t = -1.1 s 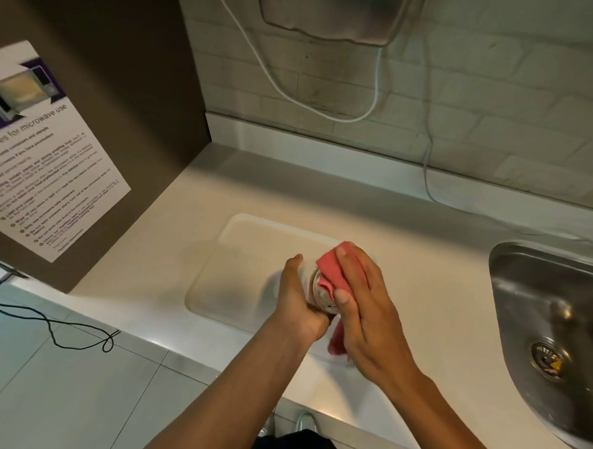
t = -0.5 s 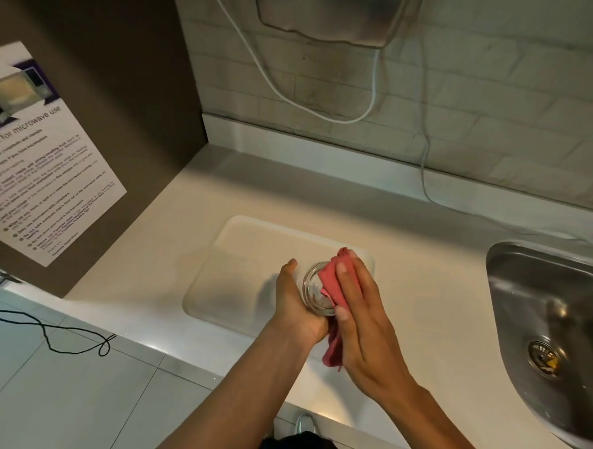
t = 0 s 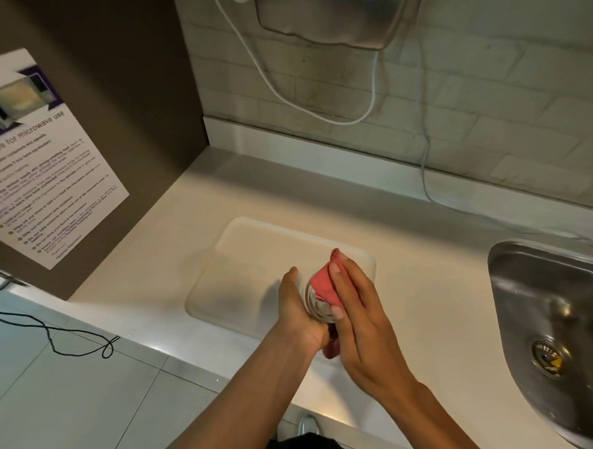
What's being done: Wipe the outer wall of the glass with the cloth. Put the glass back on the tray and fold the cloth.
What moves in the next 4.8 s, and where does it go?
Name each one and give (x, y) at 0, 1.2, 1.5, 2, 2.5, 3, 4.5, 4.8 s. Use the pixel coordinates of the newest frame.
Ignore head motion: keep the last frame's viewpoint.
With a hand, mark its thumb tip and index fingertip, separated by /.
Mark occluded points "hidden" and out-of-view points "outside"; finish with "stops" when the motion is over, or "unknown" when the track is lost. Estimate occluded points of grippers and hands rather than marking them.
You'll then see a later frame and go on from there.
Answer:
clear drinking glass: (319, 298) (314, 293) (322, 296) (317, 298) (312, 301) (317, 291) (316, 270) (322, 284)
pink cloth: (329, 289) (328, 290) (340, 290) (327, 291) (322, 297) (339, 325) (396, 337) (408, 336)
left hand: (305, 266)/(343, 271) (296, 261)/(336, 274) (301, 260)/(337, 272) (304, 262)/(342, 267) (304, 269)/(346, 277) (284, 262)/(331, 270) (336, 286)/(306, 255) (325, 291)/(280, 251)
right hand: (336, 299)/(332, 260) (329, 302)/(322, 262) (338, 285)/(323, 256) (336, 296)/(328, 259) (328, 307)/(328, 267) (350, 296)/(342, 266) (409, 335)/(391, 312) (424, 336)/(404, 317)

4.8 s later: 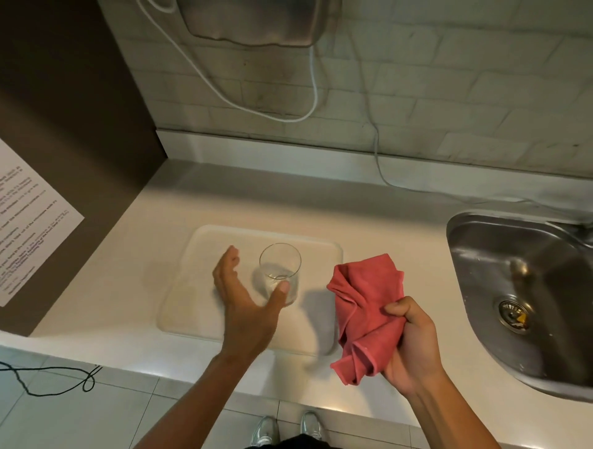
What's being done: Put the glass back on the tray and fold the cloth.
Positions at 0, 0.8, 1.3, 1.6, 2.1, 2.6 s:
pink cloth: (366, 313) (369, 298) (373, 305) (387, 291) (385, 289) (375, 259)
left hand: (288, 283)/(240, 251) (350, 281)/(352, 264) (366, 265)/(394, 246) (376, 273)/(386, 245) (375, 272)/(373, 264) (361, 243)/(365, 236)
right hand: (380, 310)/(360, 295) (374, 281)/(364, 270) (377, 285)/(381, 247) (409, 258)/(397, 249) (403, 274)/(395, 254) (397, 246)/(392, 238)

